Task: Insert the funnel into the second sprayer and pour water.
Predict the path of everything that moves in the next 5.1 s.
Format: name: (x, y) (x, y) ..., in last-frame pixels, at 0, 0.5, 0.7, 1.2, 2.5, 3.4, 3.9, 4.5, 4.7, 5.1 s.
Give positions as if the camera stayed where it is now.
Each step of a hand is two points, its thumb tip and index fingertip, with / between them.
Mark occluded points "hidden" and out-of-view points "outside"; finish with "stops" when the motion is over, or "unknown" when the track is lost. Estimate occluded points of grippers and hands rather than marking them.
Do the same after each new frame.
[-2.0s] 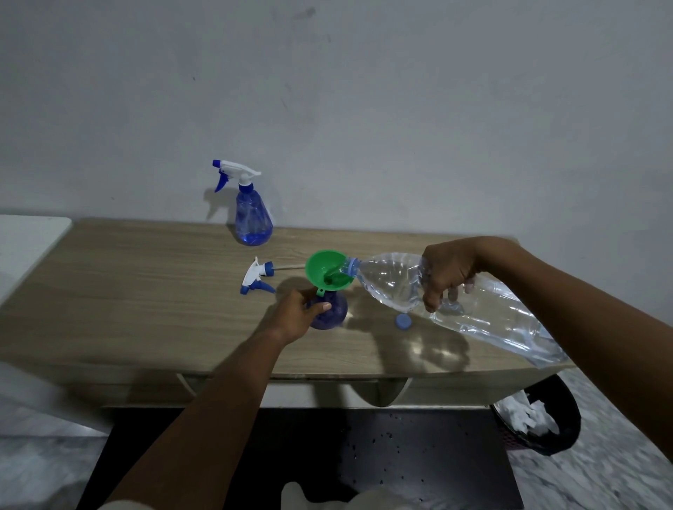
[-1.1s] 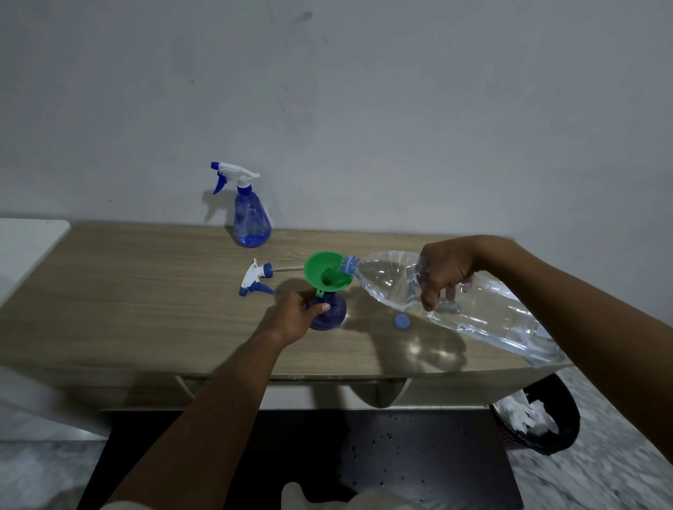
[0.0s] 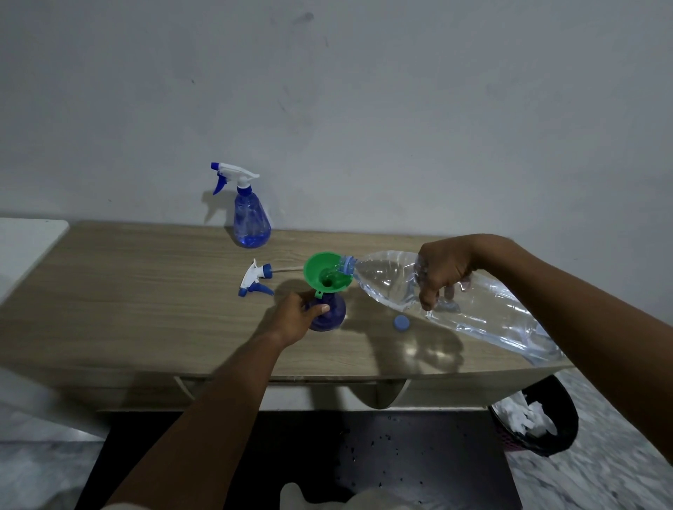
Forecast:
large clear plastic water bottle: (453, 300) (453, 300) (453, 300) (453, 300) (454, 299) (455, 299) (455, 300) (433, 291) (425, 278) (419, 270)
right hand: (427, 311)/(430, 303) (427, 311)/(429, 302) (427, 311)/(428, 301) (427, 311)/(428, 303) (428, 310)/(429, 303) (430, 310)/(431, 303) (429, 311)/(430, 303) (411, 298)/(413, 284) (407, 286)/(406, 271) (404, 276)/(402, 260)

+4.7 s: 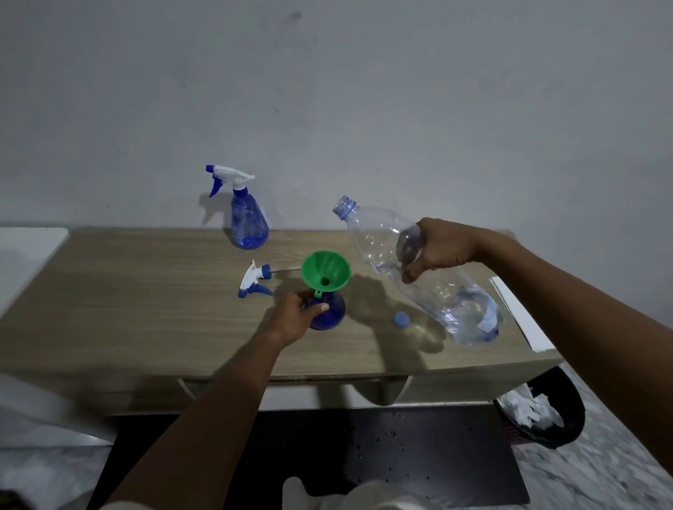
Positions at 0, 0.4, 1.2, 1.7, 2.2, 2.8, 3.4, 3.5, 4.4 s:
large clear plastic water bottle: (422, 273) (416, 266) (447, 301) (447, 307) (441, 297) (392, 222) stops
green plastic funnel: (325, 272) (325, 272) (325, 272) (325, 272) (325, 272) (325, 272) (325, 272) (325, 272) (315, 291)
left hand: (327, 305)/(324, 296) (329, 308)/(323, 296) (328, 309)/(324, 294) (328, 310)/(323, 294) (328, 309)/(322, 293) (330, 310)/(322, 291) (331, 311)/(324, 289) (331, 310)/(325, 290) (305, 334)/(303, 323)
right hand: (404, 282)/(402, 267) (400, 273)/(398, 256) (416, 303)/(419, 296) (416, 311)/(419, 306) (413, 300)/(416, 292) (378, 238)/(391, 218) (376, 237)/(394, 223) (377, 236)/(395, 223) (312, 328)/(316, 283)

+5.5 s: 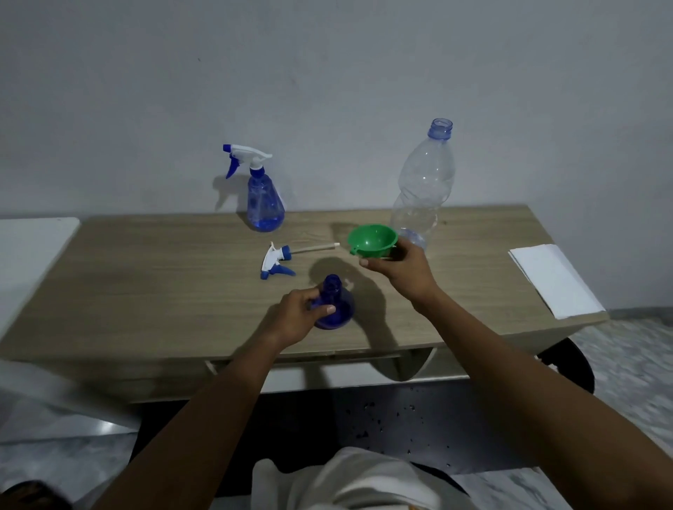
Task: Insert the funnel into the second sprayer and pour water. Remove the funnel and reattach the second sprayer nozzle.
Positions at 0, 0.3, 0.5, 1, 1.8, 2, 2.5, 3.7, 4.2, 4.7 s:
green plastic funnel: (372, 242) (369, 281) (362, 279) (356, 280) (323, 277) stops
white and blue spray nozzle with tube: (276, 259) (276, 259) (276, 259) (276, 259) (276, 259) (274, 258) (280, 238) (274, 242) (281, 262) (279, 261)
small round blue sprayer bottle: (332, 305) (332, 305) (332, 305) (332, 305) (332, 305) (332, 305) (332, 305) (306, 301) stops
left hand: (332, 309)/(335, 301) (319, 306)/(322, 293) (317, 304)/(320, 296) (317, 305)/(319, 298) (296, 300)/(297, 286) (286, 301)/(289, 286) (285, 302)/(288, 288) stops
right hand: (362, 266)/(371, 244) (363, 295)/(381, 275) (357, 294)/(375, 272) (353, 296)/(373, 275) (315, 248)/(316, 236) (285, 256)/(286, 244) (290, 239)/(286, 225) (279, 259)/(276, 248) (285, 278)/(282, 265) (276, 286)/(283, 271)

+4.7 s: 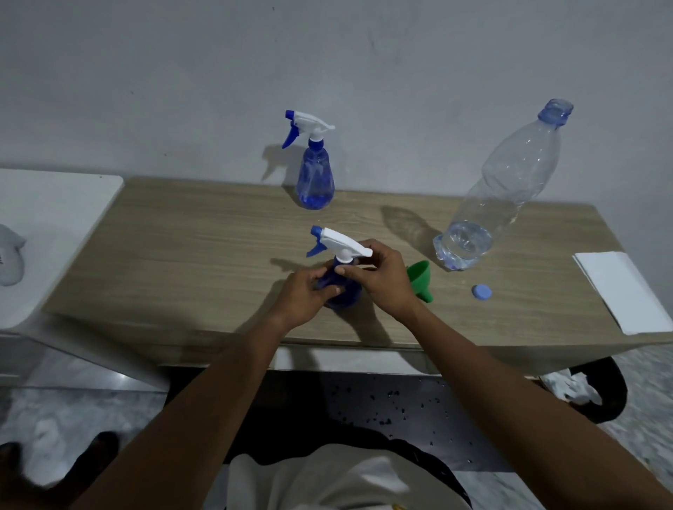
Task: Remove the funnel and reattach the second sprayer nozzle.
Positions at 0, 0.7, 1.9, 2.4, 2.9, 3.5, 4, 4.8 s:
white and blue spray nozzle with tube: (340, 244) (345, 240) (347, 242) (347, 242) (348, 243) (350, 244) (356, 257) (353, 277)
small round blue sprayer bottle: (342, 286) (341, 287) (340, 287) (340, 288) (341, 287) (343, 288) (359, 329) (354, 349)
left hand: (336, 289)/(342, 269) (338, 289)/(340, 274) (338, 288)/(340, 269) (340, 287)/(341, 272) (341, 288)/(342, 271) (342, 287)/(344, 271) (359, 313)/(358, 312) (358, 327)/(351, 326)
right hand: (337, 271)/(345, 256) (342, 273)/(349, 257) (340, 271)/(346, 253) (351, 270)/(343, 252) (349, 271)/(342, 252) (336, 269)/(358, 227) (342, 268)/(344, 276) (337, 283)/(346, 301)

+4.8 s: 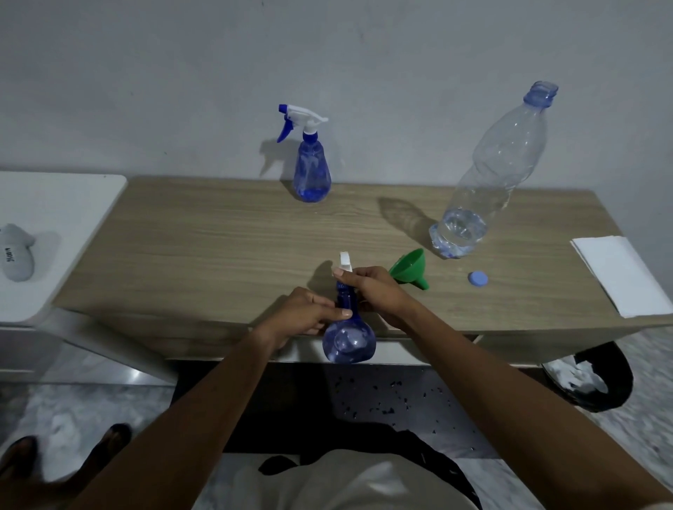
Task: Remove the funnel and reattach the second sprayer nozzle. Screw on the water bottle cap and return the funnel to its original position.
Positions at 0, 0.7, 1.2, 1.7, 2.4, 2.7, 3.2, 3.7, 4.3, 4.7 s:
white and blue spray nozzle with tube: (346, 264) (345, 268) (349, 241) (364, 127) (369, 142) stops
small round blue sprayer bottle: (349, 334) (346, 338) (349, 314) (372, 193) (371, 184) stops
small light blue bottle cap: (478, 278) (478, 278) (478, 278) hidden hidden hidden (479, 276) (559, 149) (563, 81) (557, 83)
left hand: (352, 313)/(347, 313) (349, 317)/(344, 315) (353, 298)/(348, 293) (370, 182)/(370, 170) (366, 177)/(369, 165) (370, 199)/(365, 181) (493, 204)/(457, 167) (529, 174)/(482, 125) (530, 164)/(491, 120) (530, 164)/(494, 119)
right hand: (332, 271)/(341, 288) (329, 276)/(337, 292) (337, 262)/(349, 253) (369, 153)/(364, 144) (375, 164)/(376, 157) (393, 188)/(391, 180) (477, 282)/(477, 268) (549, 158)/(546, 146) (552, 90)/(534, 82) (528, 106)/(553, 92)

